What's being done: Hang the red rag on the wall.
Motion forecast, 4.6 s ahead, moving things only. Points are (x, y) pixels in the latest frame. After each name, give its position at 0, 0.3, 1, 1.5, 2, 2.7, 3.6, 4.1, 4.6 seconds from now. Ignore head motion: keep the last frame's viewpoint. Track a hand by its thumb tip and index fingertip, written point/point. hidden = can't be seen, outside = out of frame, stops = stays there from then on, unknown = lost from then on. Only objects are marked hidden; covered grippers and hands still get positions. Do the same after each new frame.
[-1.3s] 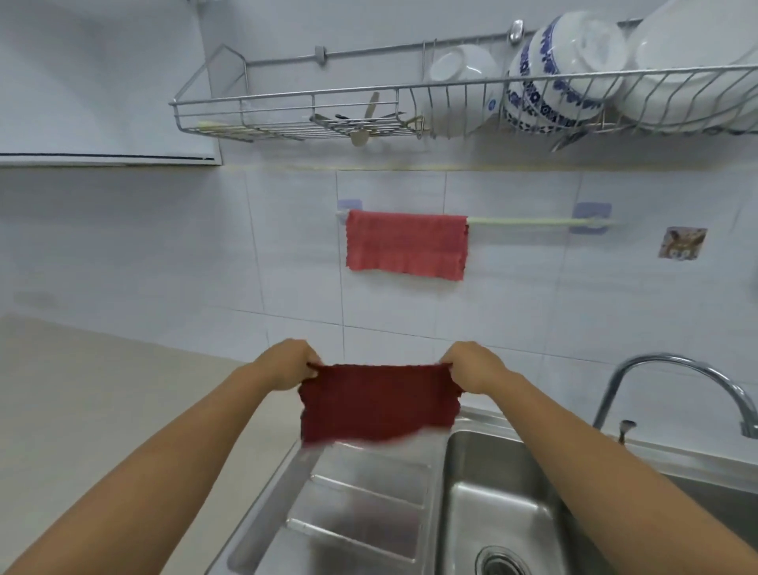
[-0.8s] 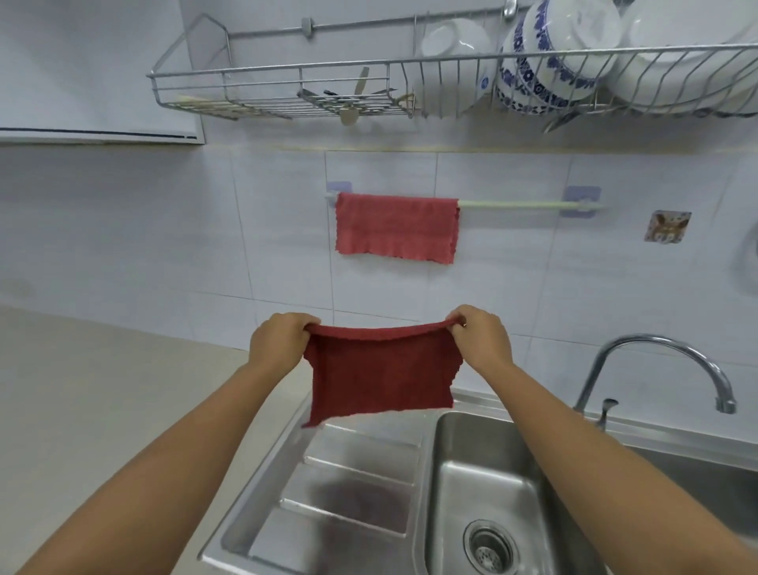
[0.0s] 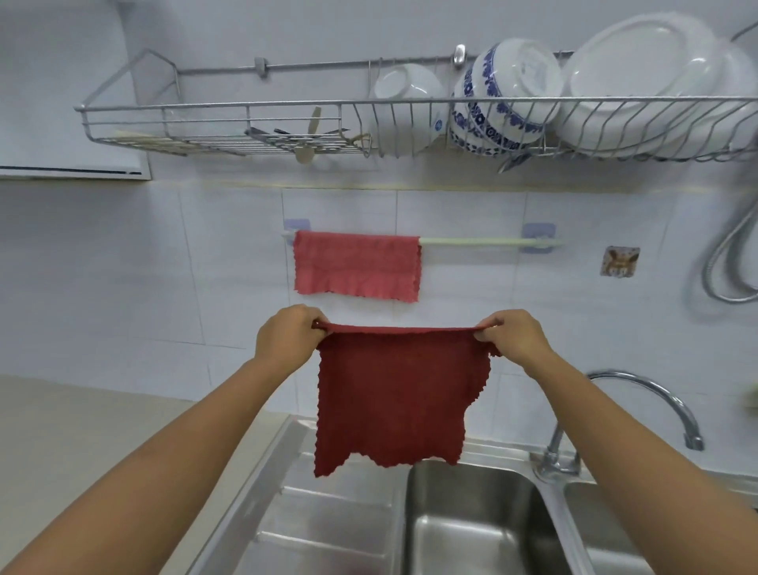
dark red rag: (397, 394) (460, 333) (473, 277) (471, 277) (476, 278) (476, 277) (466, 269) stops
left hand: (324, 327)/(328, 325) (389, 272)/(384, 277) (446, 230)/(448, 221) (453, 223)/(442, 220) (455, 228)/(448, 239) (421, 242)/(411, 251) (402, 215)/(394, 229) (420, 235)/(417, 232) (430, 250)/(419, 224)
right hand: (480, 338)/(479, 335) (521, 275)/(522, 274) (514, 236)/(513, 238) (512, 232)/(517, 244) (510, 232)/(514, 244) (541, 227)/(537, 229) (545, 243)/(534, 237) (530, 238)/(528, 242) (514, 249)/(530, 237)

